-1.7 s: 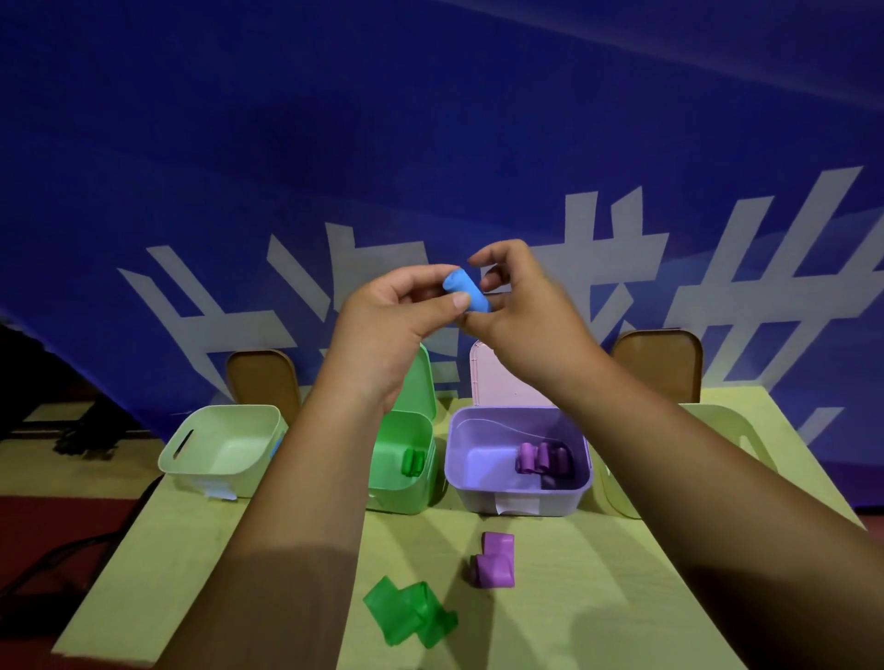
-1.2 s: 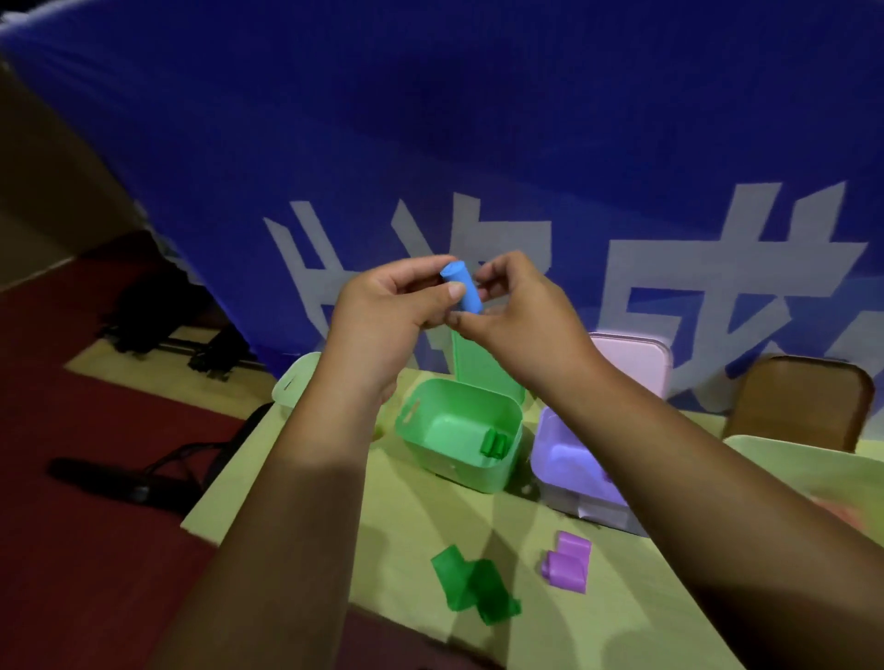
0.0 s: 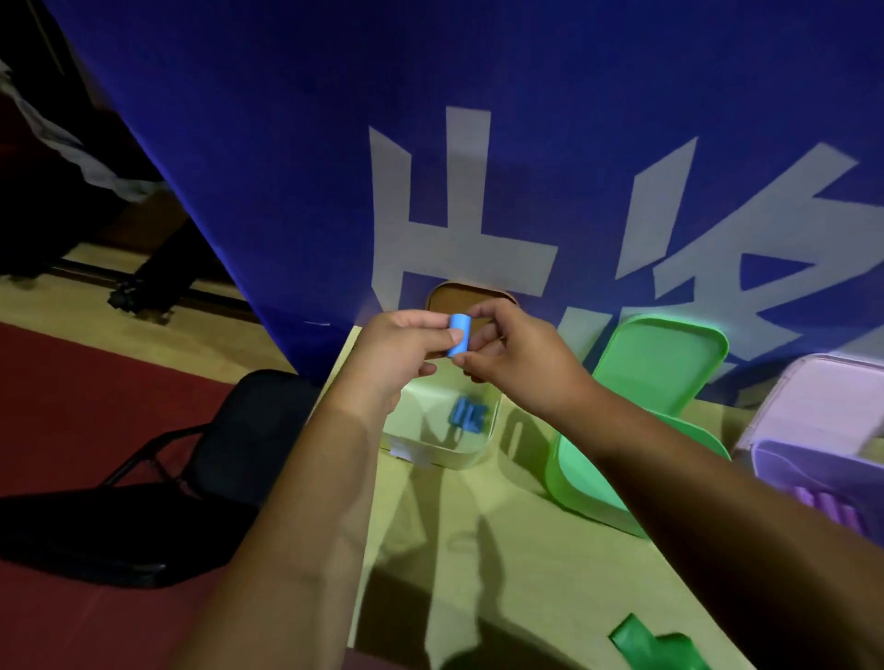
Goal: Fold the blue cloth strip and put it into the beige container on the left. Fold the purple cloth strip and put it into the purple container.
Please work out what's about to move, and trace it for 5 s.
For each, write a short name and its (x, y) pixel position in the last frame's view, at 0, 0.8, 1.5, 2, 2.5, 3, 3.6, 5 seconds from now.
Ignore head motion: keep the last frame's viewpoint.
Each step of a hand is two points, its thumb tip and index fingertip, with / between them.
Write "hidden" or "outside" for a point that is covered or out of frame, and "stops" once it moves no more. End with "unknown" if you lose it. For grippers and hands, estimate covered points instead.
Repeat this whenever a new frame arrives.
blue cloth strip: (459, 334) (449, 404) (450, 410) (458, 411) stops
purple cloth strip: (773, 633) (773, 633) (773, 633) (773, 633) (773, 633) (773, 633) (774, 631) outside
left hand: (456, 334)/(454, 320) (435, 391)/(433, 394) (448, 401)/(440, 400) (486, 370)/(492, 372) (729, 397)/(728, 401) (784, 539)/(789, 550) outside/(781, 667) outside
right hand: (455, 357)/(466, 318) (487, 368)/(482, 377) (492, 370)/(488, 379) (560, 371)/(554, 377) (772, 415)/(761, 426) (839, 552)/(840, 568) (839, 666)/outside outside

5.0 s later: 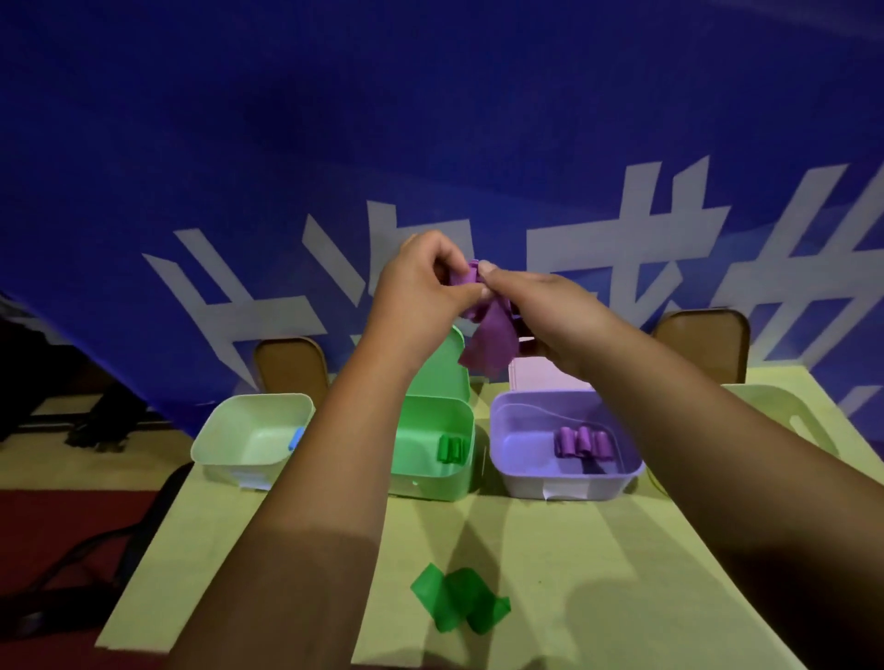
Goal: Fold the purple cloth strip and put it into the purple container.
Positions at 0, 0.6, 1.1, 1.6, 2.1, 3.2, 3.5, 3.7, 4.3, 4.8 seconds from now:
purple cloth strip: (489, 325) (480, 336) (426, 325) (403, 396) (358, 384) (352, 377) (394, 392) (421, 383) (479, 356) (486, 372)
left hand: (480, 294)/(461, 273) (431, 303)/(435, 284) (377, 273)/(399, 287) (332, 267)/(367, 321) (327, 307)/(339, 307) (335, 326)/(332, 328) (385, 336)/(368, 344) (410, 344)/(398, 352) (466, 339)/(453, 349) (464, 321)/(441, 323)
right hand: (477, 263)/(468, 293) (484, 315)/(485, 334) (445, 315)/(424, 309) (374, 299)/(380, 309) (340, 282)/(348, 294) (346, 321)/(327, 330) (384, 332)/(365, 339) (410, 335)/(397, 356) (486, 330)/(485, 354) (506, 305)/(506, 332)

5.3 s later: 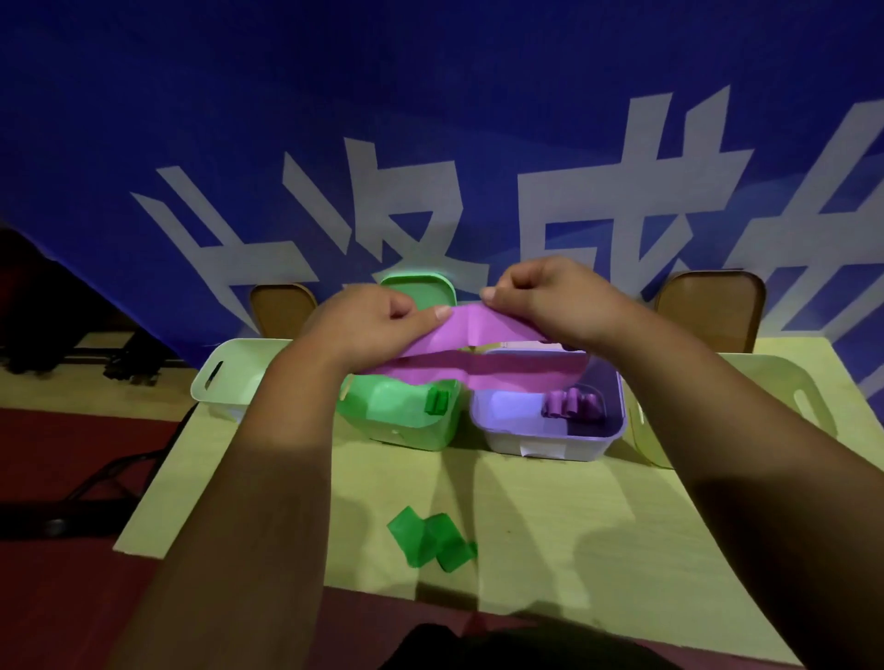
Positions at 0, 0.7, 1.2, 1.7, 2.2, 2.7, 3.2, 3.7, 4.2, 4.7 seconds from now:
purple cloth strip: (472, 345) (518, 325) (477, 239) (501, 131) outside outside outside outside (515, 2) (513, 85)
left hand: (450, 304)/(398, 342) (473, 260)/(482, 267) (477, 143)/(484, 144) outside outside outside outside outside outside outside
right hand: (483, 285)/(502, 316) (501, 236)/(504, 271) (487, 149)/(490, 136) outside outside outside outside outside outside outside

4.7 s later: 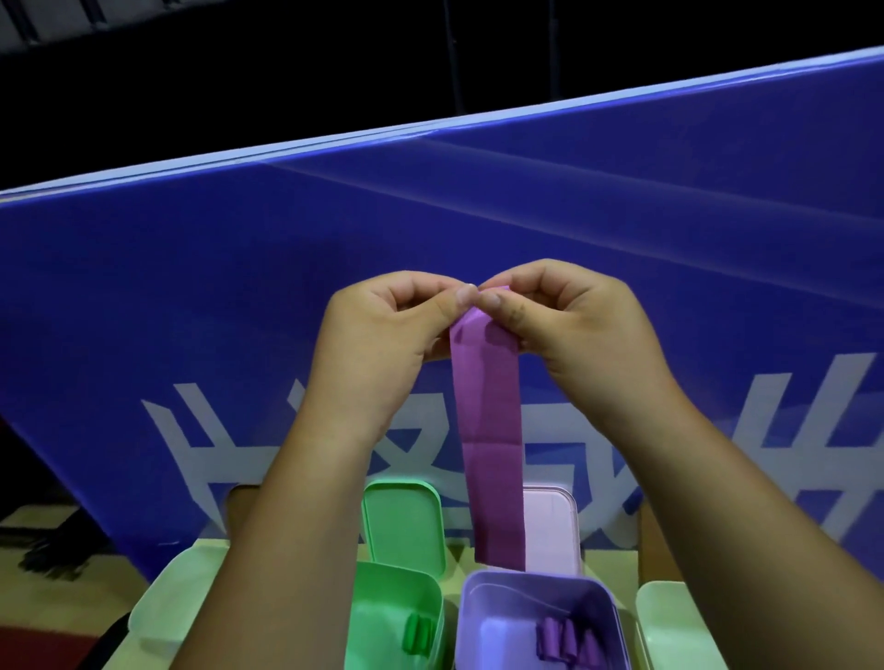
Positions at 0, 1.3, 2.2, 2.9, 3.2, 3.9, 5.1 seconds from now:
purple cloth strip: (492, 426) (495, 449) (487, 452) (481, 455) (499, 450) (510, 453) (498, 458)
left hand: (465, 295)/(469, 298) (465, 361)/(458, 324) (473, 370)/(466, 343) (471, 380)/(465, 352) (468, 380)/(466, 363) (473, 385)/(473, 372) (478, 412)/(476, 377)
right hand: (492, 299)/(489, 298) (481, 346)/(482, 330) (494, 357)/(489, 352) (492, 360)/(487, 357) (490, 369)/(493, 351) (501, 381)/(502, 362) (504, 378)/(493, 387)

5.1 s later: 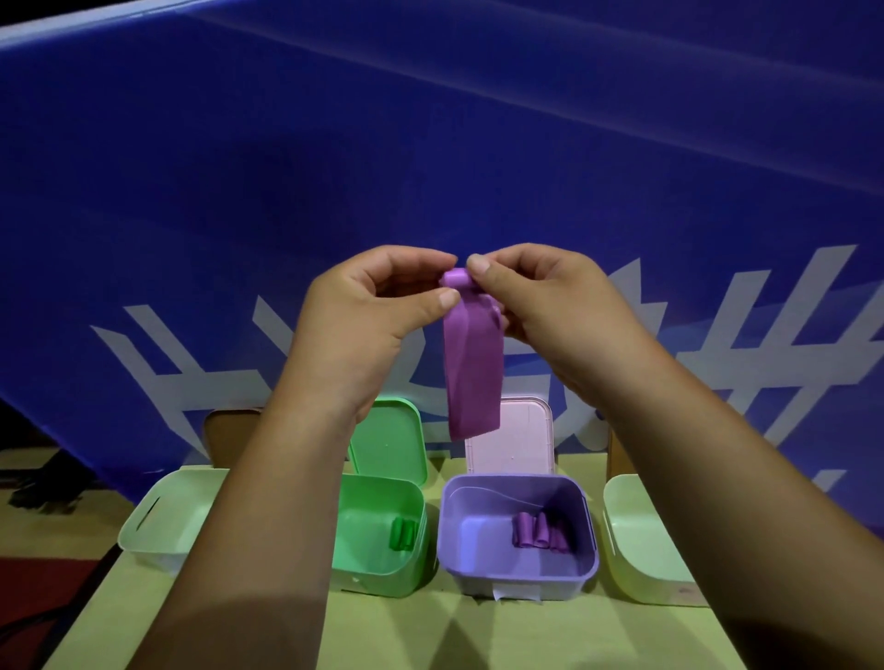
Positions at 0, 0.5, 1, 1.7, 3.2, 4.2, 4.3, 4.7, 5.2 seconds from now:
purple cloth strip: (472, 348) (462, 338) (471, 336) (483, 334) (481, 333) (468, 313) (468, 313) (467, 315) (480, 329)
left hand: (449, 301)/(447, 261) (447, 293)/(447, 269) (447, 299)/(441, 274) (449, 308)/(452, 276) (461, 315)/(453, 278) (443, 315)/(452, 302) (445, 312)/(457, 304) (459, 324)/(455, 305) (471, 339)/(472, 321)
right hand: (477, 260)/(466, 274) (468, 279)/(469, 262) (483, 265)/(473, 276) (487, 286)/(484, 271) (494, 284)/(486, 285) (483, 303)/(481, 288) (483, 308)/(483, 289) (467, 336)/(478, 300) (479, 349)/(493, 309)

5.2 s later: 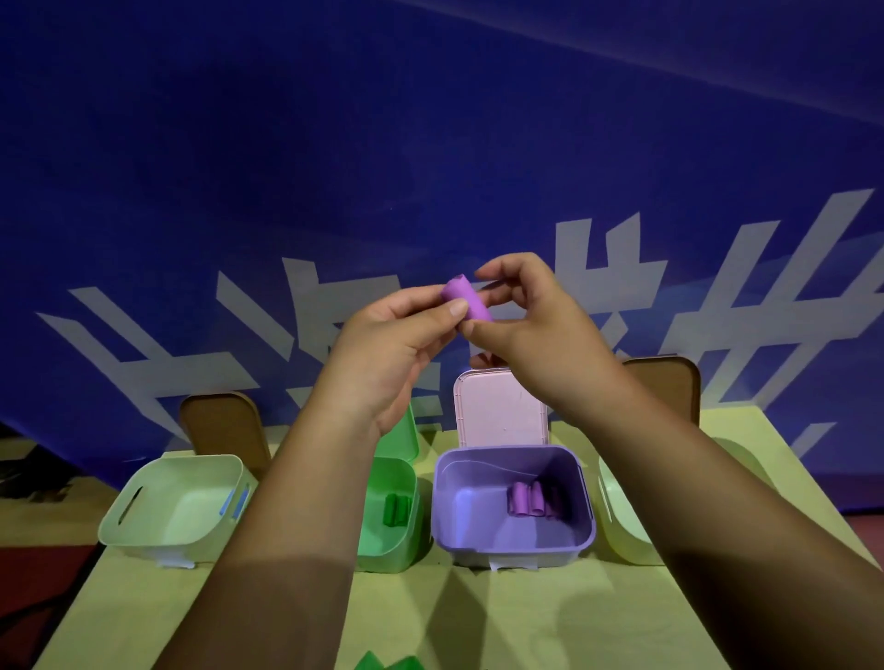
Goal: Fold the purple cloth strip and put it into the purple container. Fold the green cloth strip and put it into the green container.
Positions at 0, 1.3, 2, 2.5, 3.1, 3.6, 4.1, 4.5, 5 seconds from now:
purple cloth strip: (467, 300) (506, 491) (503, 494) stops
green cloth strip: (388, 663) (388, 663) (388, 663) (388, 663) (388, 663) outside outside (315, 584) (302, 423)
left hand: (457, 312)/(457, 292) (508, 496)/(500, 489) (507, 495)/(498, 496) (491, 496)/(496, 496) (394, 564)/(403, 556) outside/(361, 666) (360, 602)/(356, 601) (342, 477)/(339, 468) (311, 284)/(307, 272)
right hand: (466, 323)/(480, 277) (533, 501)/(528, 504) (533, 504)/(529, 495) (530, 496)/(526, 491) (439, 553)/(426, 558) outside/(423, 658) (413, 634)/(393, 618) (364, 524)/(360, 509) (349, 412)/(360, 394)

